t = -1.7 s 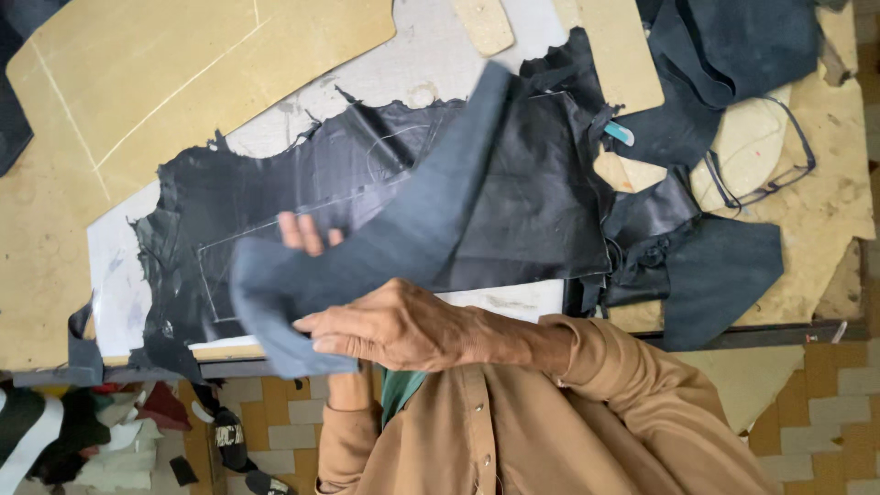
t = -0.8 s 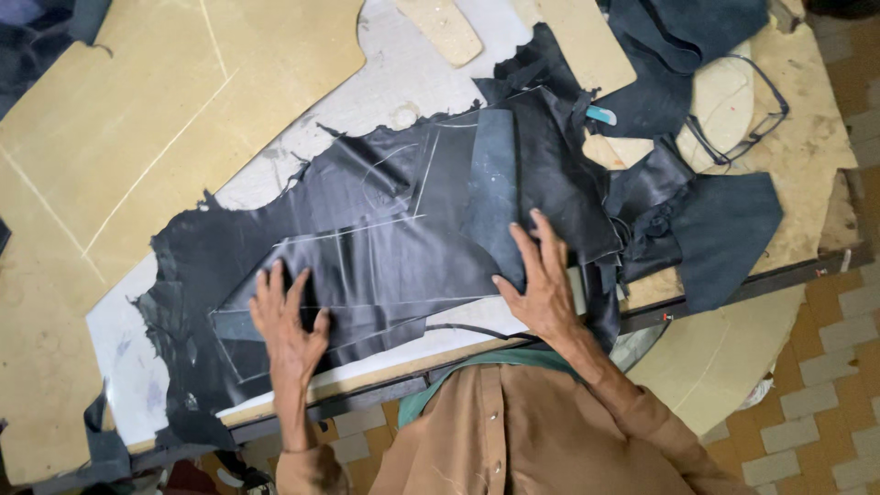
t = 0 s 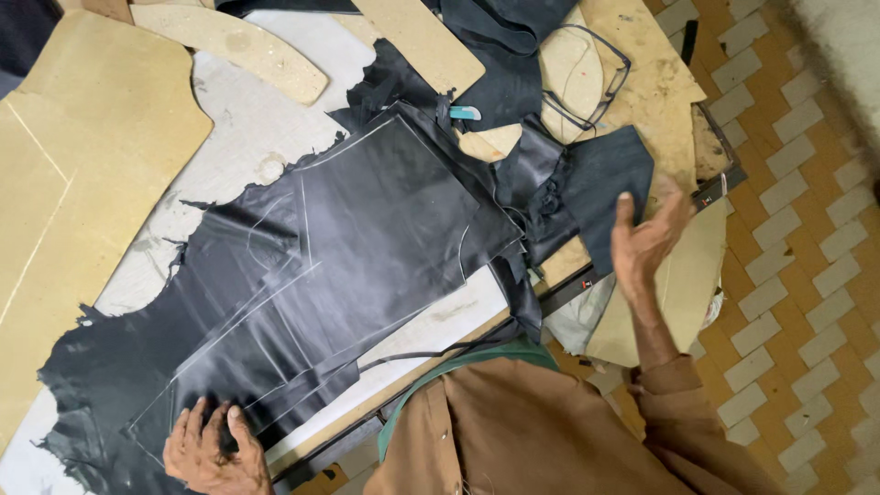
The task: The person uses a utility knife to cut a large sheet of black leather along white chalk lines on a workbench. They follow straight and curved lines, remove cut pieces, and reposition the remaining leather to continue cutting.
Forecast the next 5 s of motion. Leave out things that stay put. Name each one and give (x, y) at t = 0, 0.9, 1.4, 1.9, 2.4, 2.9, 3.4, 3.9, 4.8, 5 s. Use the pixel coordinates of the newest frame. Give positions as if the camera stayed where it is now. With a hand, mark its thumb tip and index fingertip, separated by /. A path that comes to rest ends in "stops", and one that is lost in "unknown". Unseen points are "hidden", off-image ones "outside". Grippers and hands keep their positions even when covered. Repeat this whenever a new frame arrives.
cut black leather panel with grey back: (344, 254) (352, 245) (325, 193) (194, 28) (271, 43) stops
chalk-outlined black leather panel: (296, 406) (344, 277) (329, 217) (212, 32) hidden hidden hidden hidden hidden hidden
tapered grey-blue leather panel: (605, 186) (683, 172) (730, 164) (733, 208) (418, 283) (307, 391) (295, 413) (224, 395) (171, 440) (207, 432)
left hand: (233, 403)/(222, 405) (322, 340)/(314, 327) (188, 211)/(201, 179) (108, 48)/outside (291, 351)/(355, 280) (244, 440)/(206, 422) (240, 494)/(206, 465) (134, 440)/(65, 441) (269, 385)/(260, 364) (294, 369)/(290, 354)

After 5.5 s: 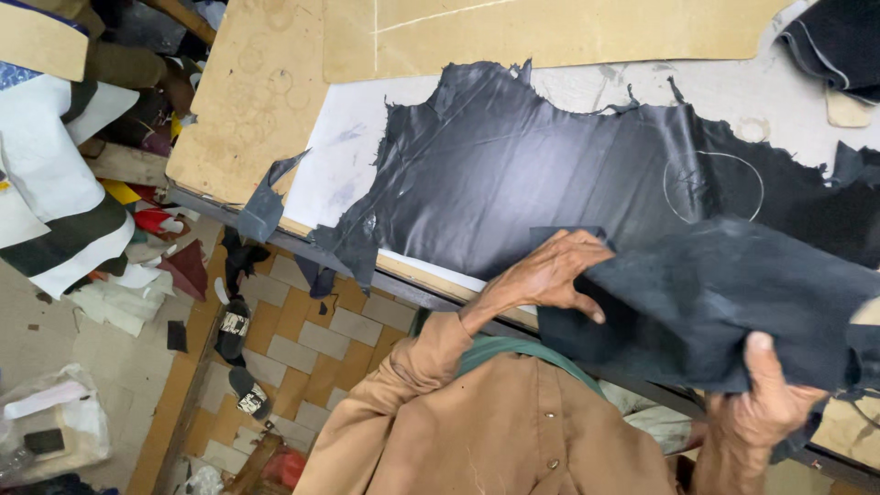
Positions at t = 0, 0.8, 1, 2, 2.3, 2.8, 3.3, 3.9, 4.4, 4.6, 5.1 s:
tapered grey-blue leather panel: (715, 302) (536, 260) (524, 262) (652, 321) (623, 294) (625, 305) (547, 239) (514, 283) (566, 224) (552, 211) (559, 213)
left hand: (605, 319)/(621, 258) (437, 195)/(398, 150) (415, 227)/(387, 183) (508, 266)/(522, 217) (483, 196)/(479, 133) (441, 138)/(433, 93) (615, 310)/(642, 301) (419, 233)/(427, 208) (417, 254)/(407, 239) (418, 245)/(396, 224) (412, 244)/(410, 227)
right hand: (767, 340)/(801, 314) (656, 329)/(697, 317) (664, 314)/(709, 300) (730, 385)/(761, 372) (691, 362)/(711, 346) (705, 369)/(728, 353) (683, 366)/(705, 351) (634, 329)/(639, 307) (661, 154)/(675, 130) (684, 183)/(702, 158) (687, 257)/(692, 234)

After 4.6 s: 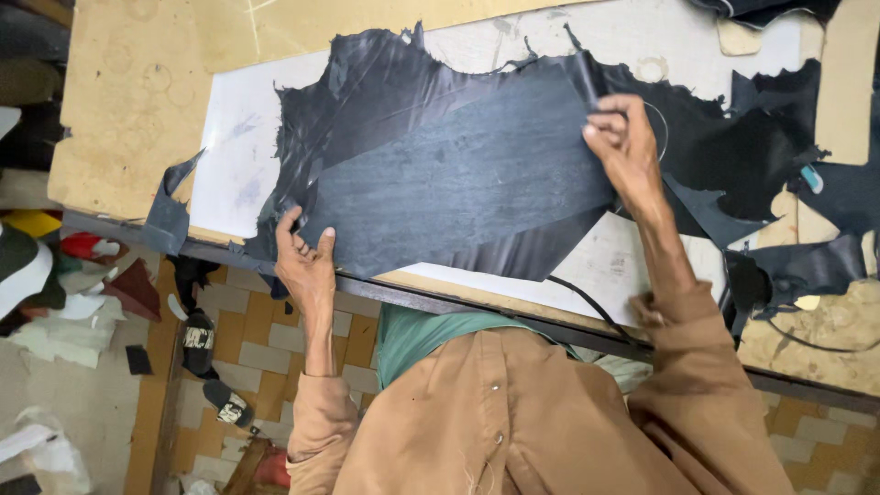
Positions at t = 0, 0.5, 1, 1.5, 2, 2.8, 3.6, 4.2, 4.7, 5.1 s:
tapered grey-blue leather panel: (461, 176) (468, 177) (459, 170) (425, 182) (440, 174) (467, 163) (467, 162) (466, 162) (454, 159) (454, 159)
left hand: (334, 230)/(307, 212) (327, 230)/(321, 213) (314, 212)/(306, 195) (318, 222)/(302, 202) (319, 221)/(303, 200) (304, 216)/(299, 203) (310, 212)/(303, 194) (311, 211)/(303, 192) (278, 172)/(255, 161) (311, 144)/(289, 151)
right hand: (582, 129)/(596, 102) (600, 203)/(602, 180) (590, 206)/(598, 184) (530, 237)/(517, 215) (548, 217)/(548, 198) (603, 200)/(608, 186) (604, 197)/(610, 189) (609, 197)/(612, 190) (498, 193)/(500, 176) (354, 180)/(360, 178)

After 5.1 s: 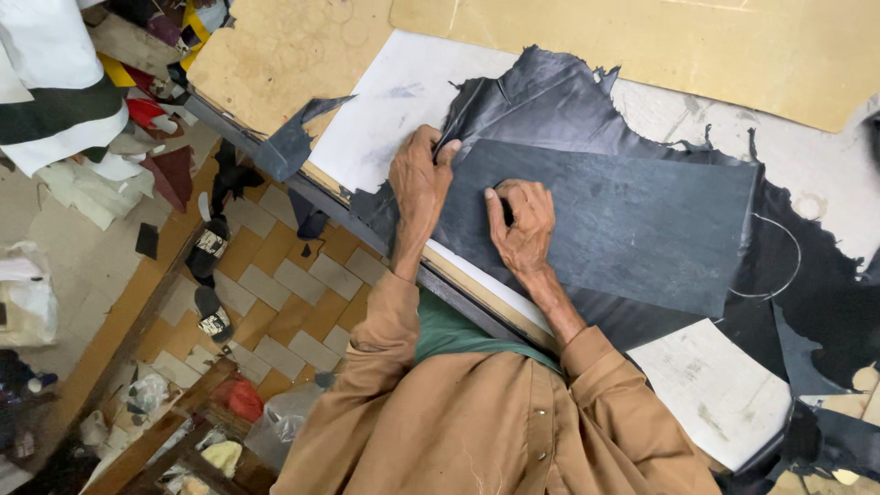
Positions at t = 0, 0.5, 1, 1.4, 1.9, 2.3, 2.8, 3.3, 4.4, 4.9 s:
left hand: (464, 144)/(440, 140) (446, 140)/(434, 141) (480, 115)/(460, 113) (473, 108)/(443, 108) (422, 156)/(407, 167) (406, 160)/(393, 161) (436, 191)/(426, 183) (427, 187)/(423, 176) (419, 185)/(419, 174) (480, 210)/(478, 183)
right hand: (489, 193)/(496, 195) (467, 194)/(498, 145) (462, 198)/(492, 148) (455, 202)/(491, 146) (450, 204)/(490, 145) (452, 203)/(490, 144) (719, 294)/(732, 291) (712, 306)/(726, 309) (702, 303)/(719, 299) (695, 308)/(712, 296)

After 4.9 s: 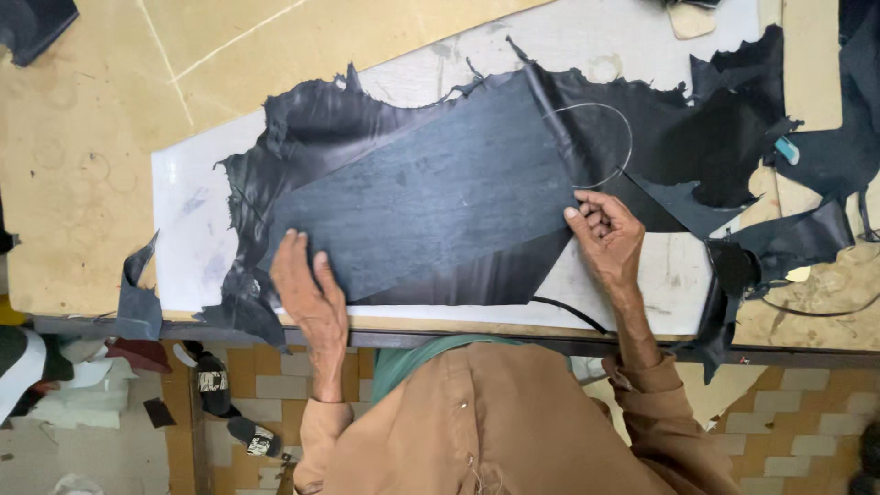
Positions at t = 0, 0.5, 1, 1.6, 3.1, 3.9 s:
tapered grey-blue leather panel: (426, 193) (399, 201) (418, 196) stops
large ragged black leather hide: (474, 179) (474, 179) (474, 179) (474, 179) (540, 163) (560, 137)
left hand: (319, 256)/(300, 236) (382, 235)/(351, 209) (387, 231)/(354, 206) (387, 231)/(355, 206) (528, 200)/(523, 160) (548, 201)/(530, 157)
right hand: (568, 211)/(577, 191) (495, 240)/(493, 224) (541, 221)/(542, 202) (542, 218)/(539, 199) (553, 90)/(576, 67) (579, 154)/(587, 139)

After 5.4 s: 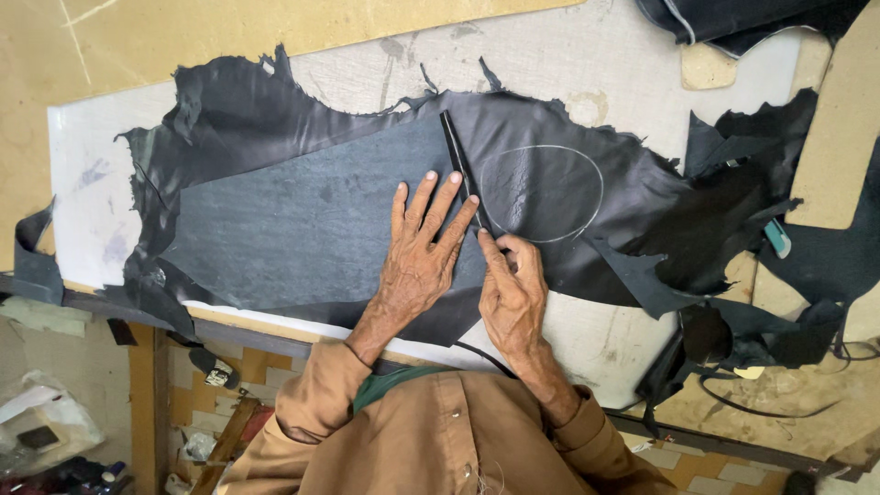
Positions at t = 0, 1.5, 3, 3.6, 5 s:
tapered grey-blue leather panel: (323, 223) (331, 223) (329, 219) (320, 224) (352, 221)
left hand: (460, 237)/(474, 198) (467, 234)/(479, 184) (466, 233)/(469, 186) (446, 228)/(423, 179) (460, 220)/(457, 182)
right hand: (494, 261)/(483, 232) (502, 280)/(502, 272) (487, 286)/(486, 277) (467, 298)/(463, 288) (490, 274)/(490, 260)

